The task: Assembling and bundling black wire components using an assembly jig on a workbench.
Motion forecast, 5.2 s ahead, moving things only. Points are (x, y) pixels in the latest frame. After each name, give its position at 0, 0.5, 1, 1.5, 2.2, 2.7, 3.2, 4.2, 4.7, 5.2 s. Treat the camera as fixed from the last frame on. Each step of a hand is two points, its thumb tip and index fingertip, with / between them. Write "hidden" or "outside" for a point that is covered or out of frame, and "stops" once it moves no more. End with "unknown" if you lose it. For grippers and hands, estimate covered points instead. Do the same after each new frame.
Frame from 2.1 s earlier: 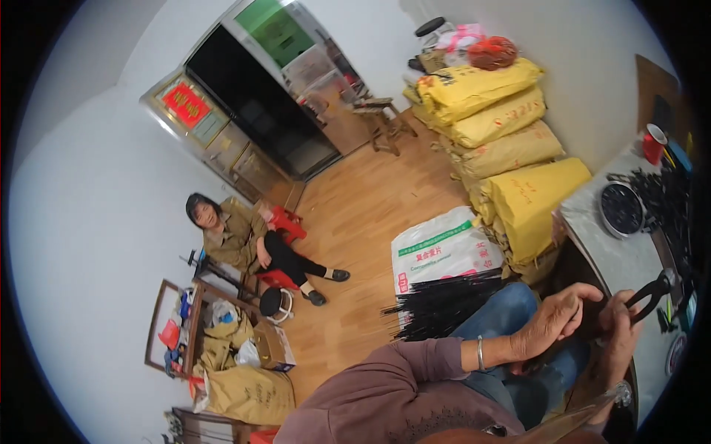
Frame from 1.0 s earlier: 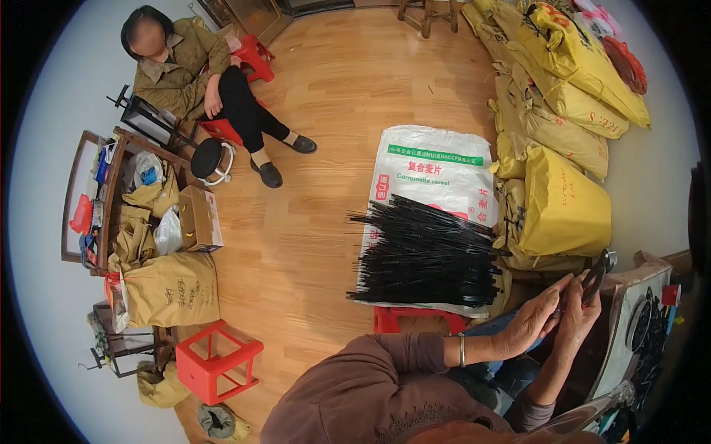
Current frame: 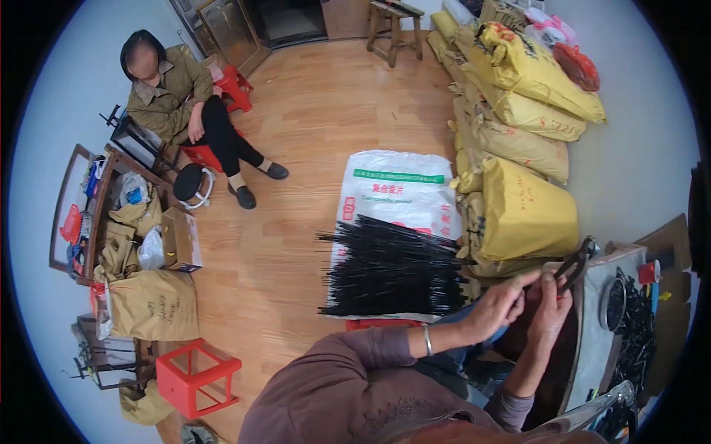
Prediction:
red-handled pincers: (571, 269) (562, 306) (556, 306) (553, 308) (543, 310) (544, 306) (532, 316) (545, 352) (546, 344) (583, 256)
tight bundle of black wire ribs: hidden (497, 360) (493, 361) (492, 357) (491, 358) (490, 354) (483, 334) (501, 348) (500, 352) (476, 317)
left hand: (517, 283)/(536, 269) (537, 296)/(553, 290) (535, 291)/(550, 287) (530, 292)/(544, 289) (530, 297)/(542, 290) (516, 283)/(525, 296) (482, 241)/(499, 269) (528, 276)/(525, 307) (537, 293)/(530, 313) (459, 201)/(462, 216)
right hand: (549, 274)/(543, 281) (545, 306)/(541, 301) (541, 305)/(539, 300) (537, 308)/(534, 301) (533, 312)/(535, 316) (528, 317)/(526, 307) (521, 329)/(508, 314) (535, 361)/(536, 361) (536, 358)/(541, 353) (573, 274)/(574, 261)

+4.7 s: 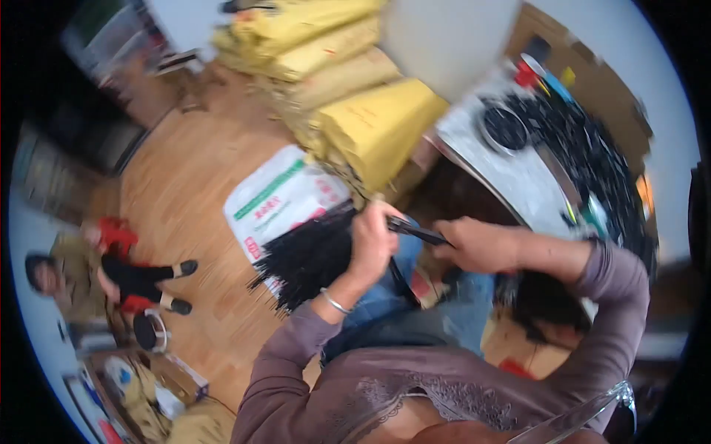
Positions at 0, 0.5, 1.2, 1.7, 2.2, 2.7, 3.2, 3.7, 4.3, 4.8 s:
red-handled pincers: (431, 236) (341, 150) (549, 191) stops
tight bundle of black wire ribs: (398, 275) (361, 260) hidden hidden hidden hidden hidden hidden hidden hidden
left hand: (383, 202)/(401, 221) (264, 192)/(280, 198) (273, 151)/(277, 150) (369, 229)/(356, 231) (394, 75)/(372, 45) (169, 90)/(158, 97) (428, 272)/(425, 241) (426, 266)/(424, 243) stops
right hand: (439, 254)/(446, 243) (358, 169)/(356, 156) (548, 199)/(559, 193) (549, 198)/(556, 188) (558, 198)/(563, 190) (562, 197)/(567, 187) stops

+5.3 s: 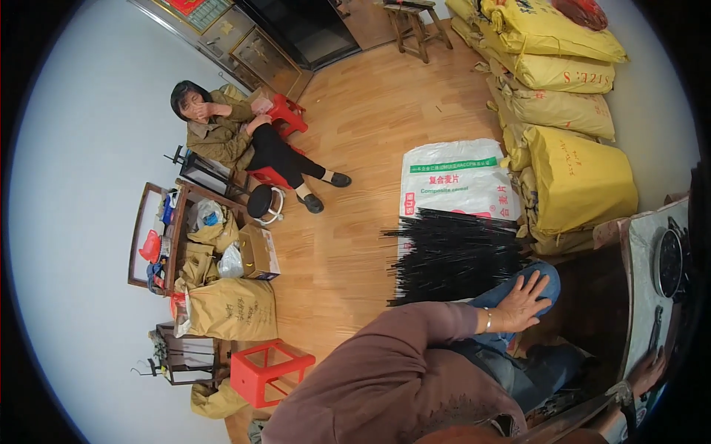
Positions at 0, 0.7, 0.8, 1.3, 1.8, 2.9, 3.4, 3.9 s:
left hand: (533, 321)/(548, 300) (431, 101)/(390, 72) (421, 87)/(378, 58) (372, 48)/(319, 42) (412, 58)/(361, 39) (399, 40)/(375, 29) (470, 92)/(447, 68) (556, 244)/(552, 235)

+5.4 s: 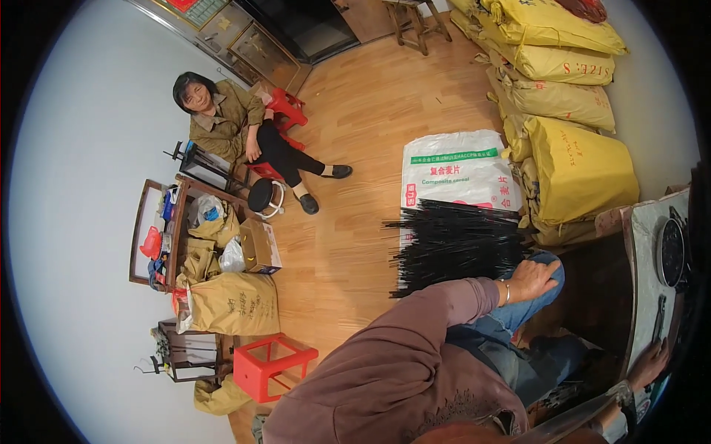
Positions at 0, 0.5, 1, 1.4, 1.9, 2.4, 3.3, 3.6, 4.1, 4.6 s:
left hand: (552, 284)/(554, 261) (552, 283)/(554, 262) (554, 285)/(557, 265) (552, 281)/(554, 262) (553, 284)/(555, 267) (446, 206)/(412, 176) (420, 227)/(377, 201) (427, 224)/(380, 192) (431, 234)/(388, 197) (433, 234)/(391, 199)

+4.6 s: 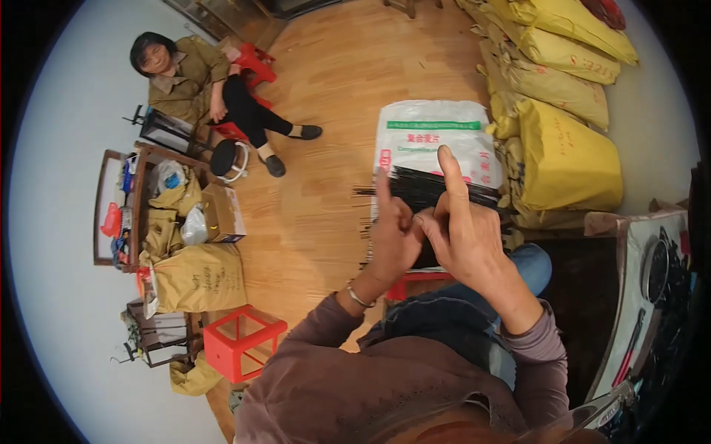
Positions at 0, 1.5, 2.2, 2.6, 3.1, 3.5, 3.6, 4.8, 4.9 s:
left hand: (427, 221)/(382, 177) (490, 300)/(495, 279) (487, 307)/(493, 286) (494, 300)/(498, 277) (494, 302)/(498, 280) (491, 299)/(494, 280) (492, 299)/(495, 280) (479, 294)/(482, 276) (479, 297)/(486, 279)
right hand: (428, 217)/(450, 151) (452, 239)/(483, 165) (394, 277)/(388, 258) (417, 275)/(418, 263) (416, 275)/(416, 257) (366, 293)/(347, 270) (381, 287)/(368, 265) (430, 328)/(459, 311) (428, 307)/(433, 278)

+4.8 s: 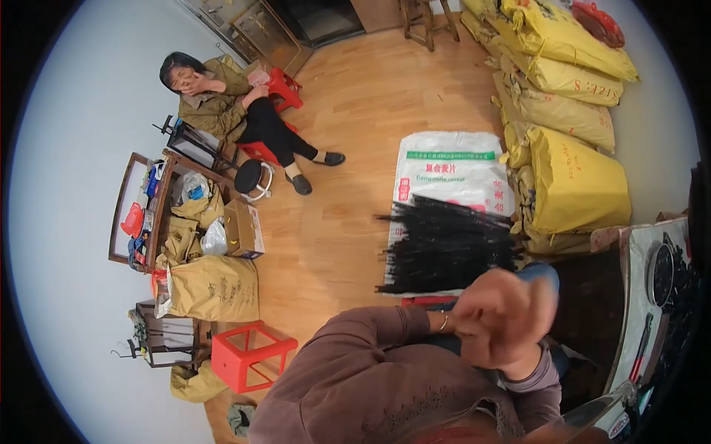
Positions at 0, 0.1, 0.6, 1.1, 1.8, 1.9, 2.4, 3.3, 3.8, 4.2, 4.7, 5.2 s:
left hand: (492, 309)/(496, 292) (493, 311)/(499, 295) (510, 339)/(515, 334) (506, 327)/(509, 324) (507, 304)/(511, 293) (514, 307)/(516, 298) (524, 334)/(529, 328) (512, 319)/(517, 311) (517, 321)/(522, 314) (524, 322)/(528, 318) (522, 320)/(525, 312) (576, 368)/(576, 365)
right hand: (451, 307)/(477, 280) (447, 299)/(452, 267) (611, 370)/(624, 365) unknown

